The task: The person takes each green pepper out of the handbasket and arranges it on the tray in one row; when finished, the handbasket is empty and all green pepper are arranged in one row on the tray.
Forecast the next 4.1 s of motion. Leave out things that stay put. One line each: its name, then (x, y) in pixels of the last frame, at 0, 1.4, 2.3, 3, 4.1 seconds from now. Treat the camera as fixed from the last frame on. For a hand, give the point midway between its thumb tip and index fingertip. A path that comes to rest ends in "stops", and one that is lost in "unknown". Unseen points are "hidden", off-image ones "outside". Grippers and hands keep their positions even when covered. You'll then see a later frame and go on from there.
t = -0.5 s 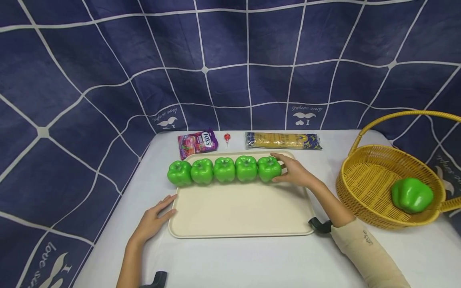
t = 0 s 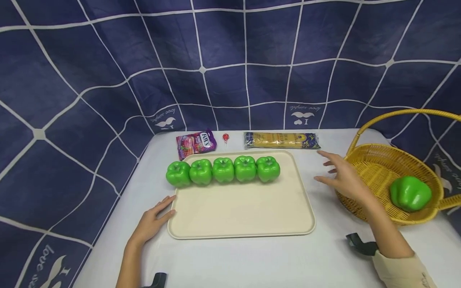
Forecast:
green bell pepper: (411, 194) (399, 189) (371, 185) (375, 182) (308, 166)
right hand: (317, 165) (404, 180) (369, 180) (373, 177) (310, 165)

